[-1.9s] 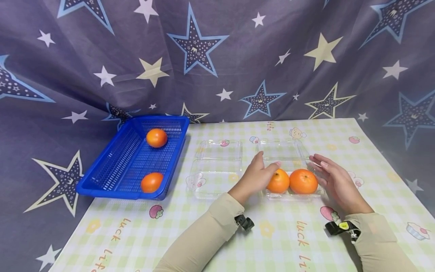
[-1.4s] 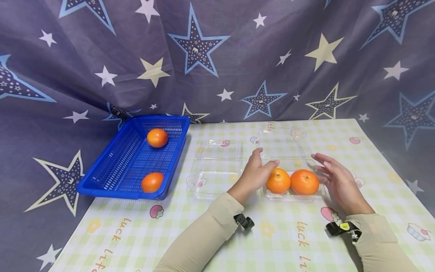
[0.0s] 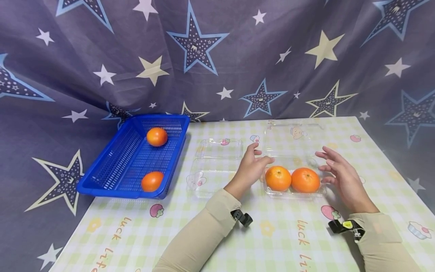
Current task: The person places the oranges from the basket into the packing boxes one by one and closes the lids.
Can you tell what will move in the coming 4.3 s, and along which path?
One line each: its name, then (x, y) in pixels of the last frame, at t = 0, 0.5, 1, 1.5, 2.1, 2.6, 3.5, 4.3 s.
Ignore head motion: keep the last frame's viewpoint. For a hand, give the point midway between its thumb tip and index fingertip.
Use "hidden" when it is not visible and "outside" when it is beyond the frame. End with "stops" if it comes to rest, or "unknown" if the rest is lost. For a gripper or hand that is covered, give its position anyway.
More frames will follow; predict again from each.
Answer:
clear plastic clamshell box: (292, 163) (293, 168) (293, 173) (293, 176) (293, 176) (293, 176) (292, 173) (294, 172)
left hand: (259, 148) (258, 148) (259, 150) (263, 159) (262, 166) (262, 170) (260, 172) (265, 183)
right hand: (319, 153) (318, 153) (321, 153) (319, 159) (313, 165) (313, 168) (312, 172) (317, 181)

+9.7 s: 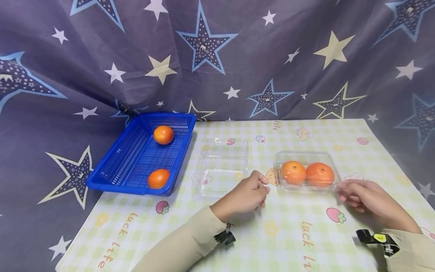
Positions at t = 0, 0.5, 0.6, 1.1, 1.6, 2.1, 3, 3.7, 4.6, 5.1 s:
clear plastic clamshell box: (224, 168) (224, 168) (224, 168) (224, 168) (223, 168) (225, 168) (234, 167) stops
left hand: (262, 185) (230, 167) (225, 166) (207, 166) (199, 168) (202, 169) (210, 173) (208, 170) (177, 151) (161, 150)
right hand: (332, 186) (325, 168) (315, 166) (277, 171) (251, 181) (246, 185) (250, 190) stops

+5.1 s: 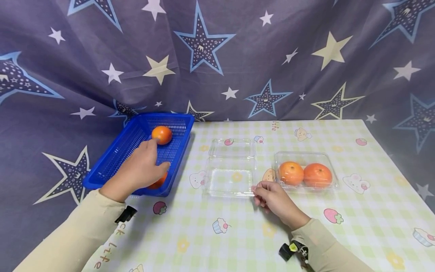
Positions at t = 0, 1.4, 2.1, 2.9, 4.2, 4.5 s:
orange: (157, 180) (157, 177) (157, 175) (152, 161) (180, 150) (187, 150)
left hand: (159, 150) (157, 176) (158, 174) (152, 158) (179, 149) (186, 149)

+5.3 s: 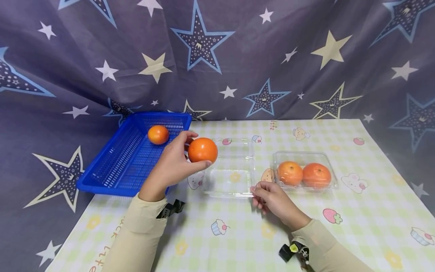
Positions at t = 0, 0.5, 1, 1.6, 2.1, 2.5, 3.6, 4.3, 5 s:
orange: (203, 152) (212, 151) (223, 159) (233, 168) (236, 173) (238, 175) stops
left hand: (198, 149) (211, 150) (219, 159) (228, 169) (231, 173) stops

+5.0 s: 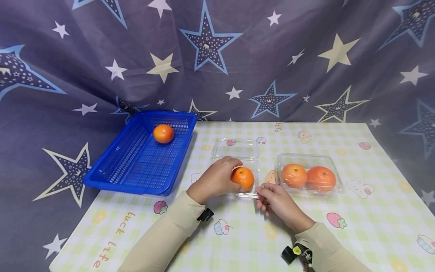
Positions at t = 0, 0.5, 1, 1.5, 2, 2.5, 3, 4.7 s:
left hand: (237, 176) (229, 170) (221, 161) (205, 148) (187, 140) (177, 136) (171, 134) (160, 140)

